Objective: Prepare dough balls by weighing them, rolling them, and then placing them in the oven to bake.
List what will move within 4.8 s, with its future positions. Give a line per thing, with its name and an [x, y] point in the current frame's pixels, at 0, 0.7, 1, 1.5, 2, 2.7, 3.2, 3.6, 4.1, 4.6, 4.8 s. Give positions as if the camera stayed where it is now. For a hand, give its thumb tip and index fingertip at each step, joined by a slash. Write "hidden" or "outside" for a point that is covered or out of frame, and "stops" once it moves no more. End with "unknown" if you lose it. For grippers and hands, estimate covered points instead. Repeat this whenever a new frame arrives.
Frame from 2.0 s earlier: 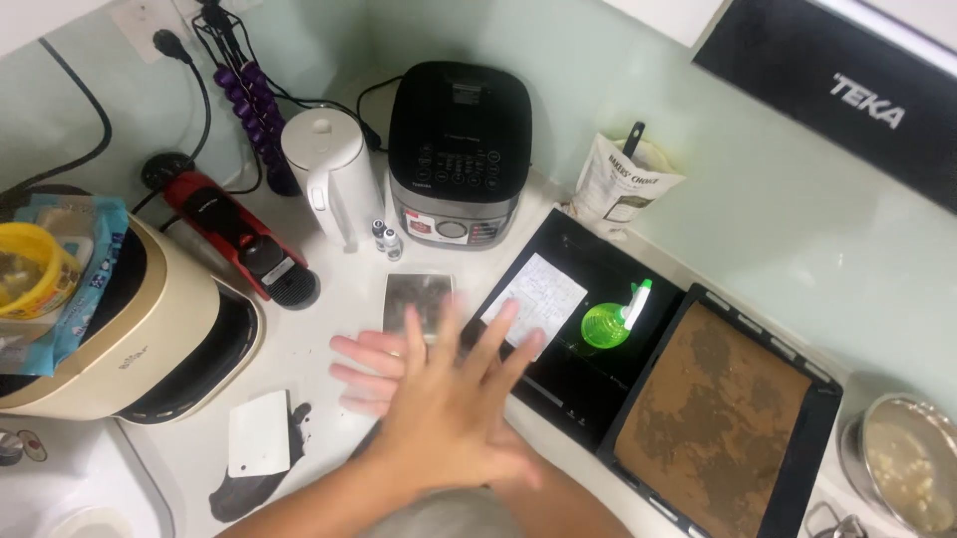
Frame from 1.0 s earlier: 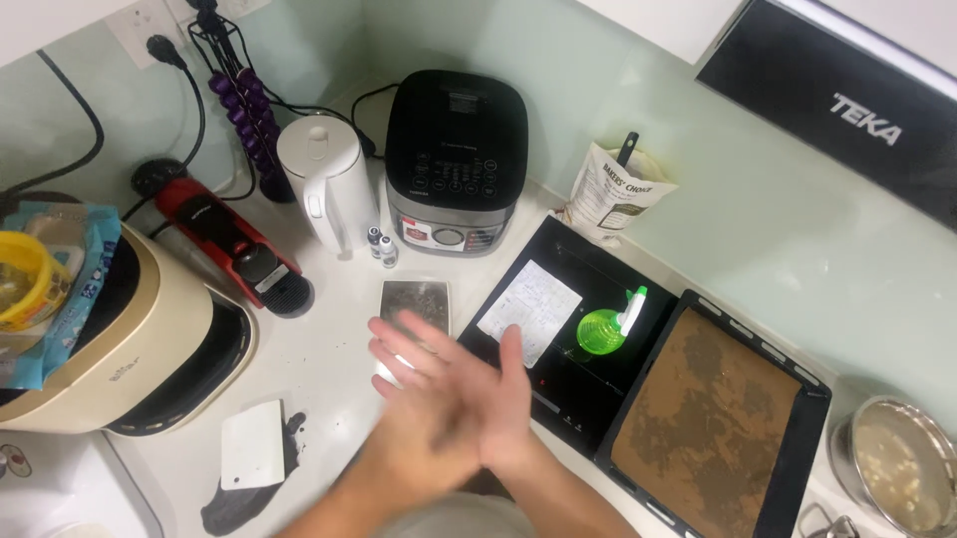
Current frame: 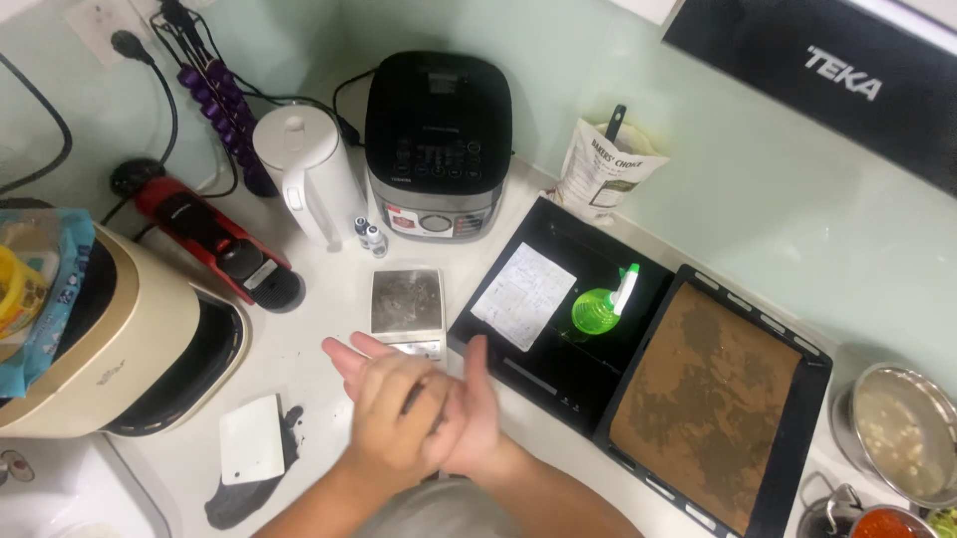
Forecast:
dark gray dough ball: [413, 400] [459, 436] [461, 440] [431, 409] [428, 423] [431, 403] [419, 414] [413, 391] [413, 409] [456, 400] [483, 393]
left hand: [481, 441]/[474, 430] [478, 424]/[472, 405] [486, 436]/[481, 419] [477, 445]/[472, 413] [472, 438]/[464, 413] [470, 431]/[464, 405] [465, 425]/[458, 404] [458, 418]/[449, 400] [457, 425]/[452, 394] [457, 443]/[442, 360] [485, 436]/[490, 360]
right hand: [491, 321]/[362, 336] [497, 320]/[361, 337] [492, 327]/[368, 338] [501, 320]/[357, 342] [503, 324]/[364, 346] [487, 323]/[353, 349] [499, 319]/[361, 344] [484, 317]/[349, 348] [484, 320]/[355, 351] [515, 319]/[393, 333] [538, 318]/[420, 325]

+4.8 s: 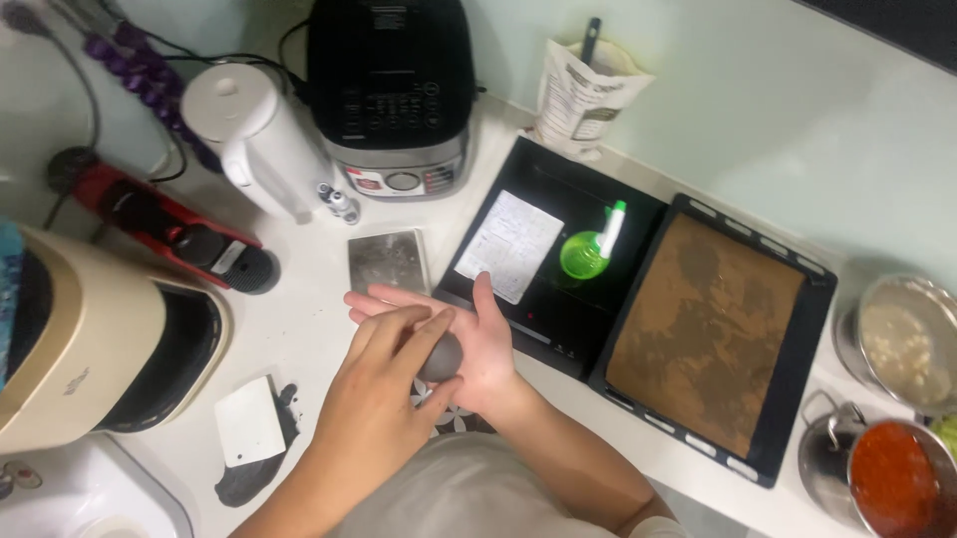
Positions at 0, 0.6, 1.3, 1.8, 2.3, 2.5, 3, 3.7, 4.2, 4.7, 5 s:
dark gray dough ball: [440, 356] [699, 204] [727, 148] [648, 171] [524, 207] stops
dark gray dough ball: hidden hidden hidden hidden hidden hidden hidden hidden [204, 238] [261, 186] [261, 186]
white plastic dough scraper: [248, 421] [248, 421] [248, 421] [248, 421] [248, 421] [248, 421] [248, 421] [154, 291] [198, 274] [204, 323] [145, 315]
flat dark dough lump: [247, 478] [247, 478] [247, 478] [247, 478] [247, 478] [247, 478] [247, 478] [197, 290] [72, 264] stops
left hand: [456, 392]/[449, 315] [593, 280]/[602, 249] [658, 176]/[648, 168] [646, 200]/[653, 173] [596, 273]/[597, 260] [529, 319]/[529, 313] [263, 325]/[259, 329] [245, 328]/[224, 331] [268, 312]/[237, 308] [276, 363]/[260, 352] [231, 341]/[215, 344]
right hand: [497, 262]/[372, 288] [652, 252]/[602, 243] [623, 318]/[654, 277] [623, 315]/[658, 277] [635, 263]/[660, 243] [653, 291]/[655, 288] [507, 267]/[515, 272] [280, 330]/[272, 312] [289, 293]/[291, 266] [318, 281]/[306, 264] [268, 353]/[256, 336]

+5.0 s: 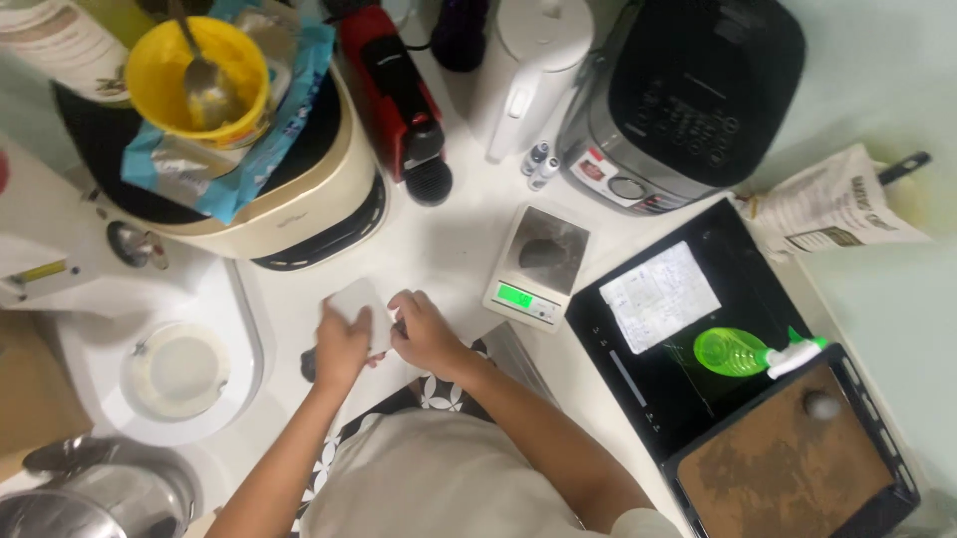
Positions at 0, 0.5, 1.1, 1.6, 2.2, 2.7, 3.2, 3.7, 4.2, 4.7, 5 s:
dark gray dough ball: [541, 256] [541, 256] [541, 256] [541, 256] [541, 256] [541, 256] [541, 256] [570, 243] [804, 512] outside outside
white plastic dough scraper: [360, 315] [321, 341] [372, 324] [397, 327] [421, 313] [380, 318] [397, 314] [353, 359] [392, 420] stops
left hand: [367, 308]/[345, 300] [327, 338]/[305, 334] [375, 327]/[349, 315] [400, 321]/[376, 307] [420, 306]/[402, 304] [379, 316]/[355, 309] [403, 319]/[366, 311] [427, 326]/[406, 295] [536, 341]/[518, 295] [574, 410]/[586, 398] [578, 400]/[592, 395]
right hand: [395, 330]/[390, 308] [385, 335]/[380, 324] [406, 315]/[405, 302] [522, 273]/[530, 258] [432, 310]/[426, 295] [408, 319]/[410, 310] [457, 298]/[448, 266] [526, 239]/[538, 224] [560, 261]/[444, 269] [636, 283]/[491, 257] [653, 302]/[498, 264]

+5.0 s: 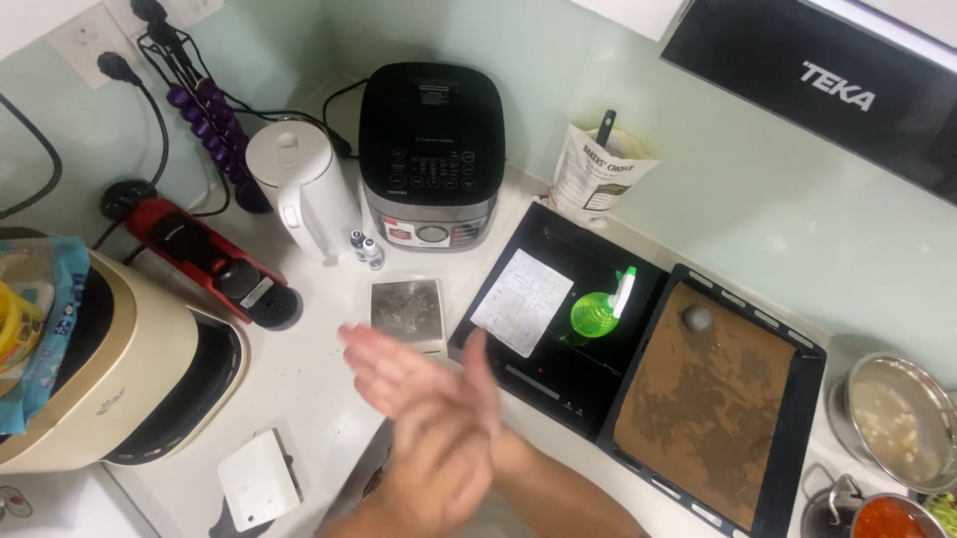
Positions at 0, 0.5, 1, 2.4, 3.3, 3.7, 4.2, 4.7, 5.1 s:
left hand: [471, 435]/[468, 423] [446, 425]/[444, 397] [467, 458]/[468, 432] [453, 406]/[439, 379] [467, 435]/[457, 411] [473, 430]/[465, 407] [469, 443]/[469, 427] [485, 452]/[479, 435] [470, 445]/[472, 428]
right hand: [485, 326]/[354, 340] [488, 321]/[351, 342] [487, 312]/[350, 325] [489, 313]/[351, 335] [491, 318]/[354, 343] [476, 321]/[337, 352] [497, 316]/[360, 339] [483, 328]/[343, 354] [496, 322]/[360, 344]

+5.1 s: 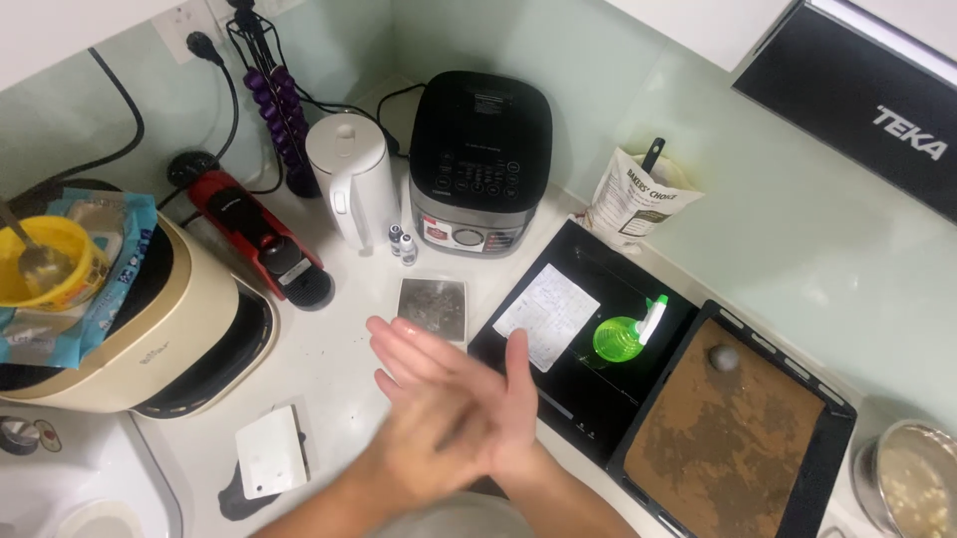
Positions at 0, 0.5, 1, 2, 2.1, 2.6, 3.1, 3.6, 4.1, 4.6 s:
dark gray dough ball: [453, 432] [480, 454] [453, 392] [485, 438] [466, 429] [495, 439] [456, 400] [475, 446] [468, 416] [449, 414]
left hand: [482, 440]/[486, 423] [498, 449]/[500, 435] [517, 428]/[514, 413] [505, 442]/[506, 417] [499, 436]/[498, 412] [510, 452]/[519, 424] [497, 431]/[492, 402] [507, 445]/[499, 422] [509, 446]/[504, 424] [491, 441]/[490, 421]

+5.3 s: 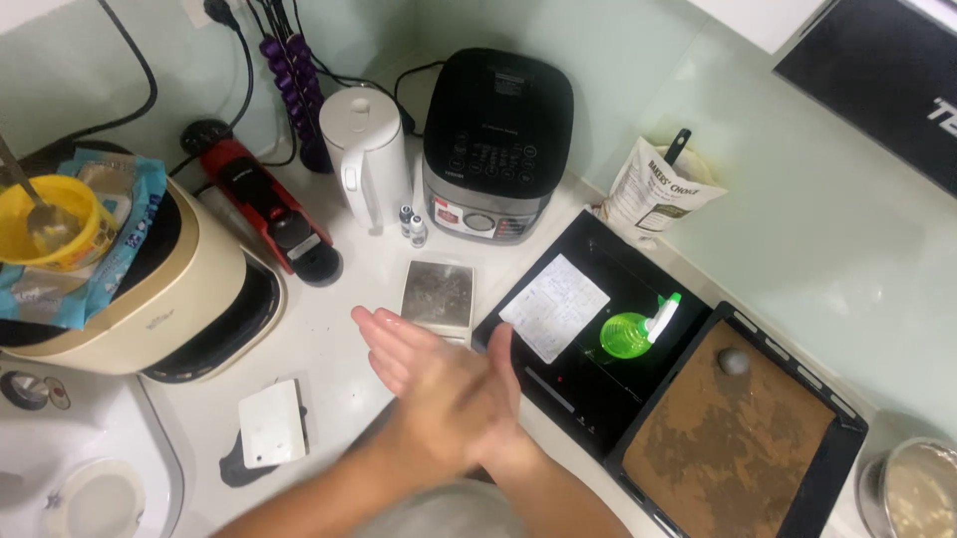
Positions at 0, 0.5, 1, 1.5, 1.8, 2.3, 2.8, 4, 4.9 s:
dark gray dough ball: [468, 393] [458, 405] [481, 428] [444, 388] [439, 388] [445, 408] [448, 377] [675, 290] [639, 284]
left hand: [494, 423]/[496, 396] [499, 439]/[499, 419] [505, 431]/[505, 410] [471, 418]/[476, 391] [470, 412]/[465, 385] [483, 423]/[484, 403] [439, 406]/[414, 326] [682, 304]/[691, 285] [515, 353]/[510, 350]
right hand: [505, 324]/[391, 317] [530, 320]/[403, 317] [526, 317]/[395, 310] [490, 323]/[375, 316] [490, 317]/[365, 310] [518, 309]/[396, 306] [502, 290]/[385, 288] [714, 454]/[660, 411] [629, 401]/[654, 402]

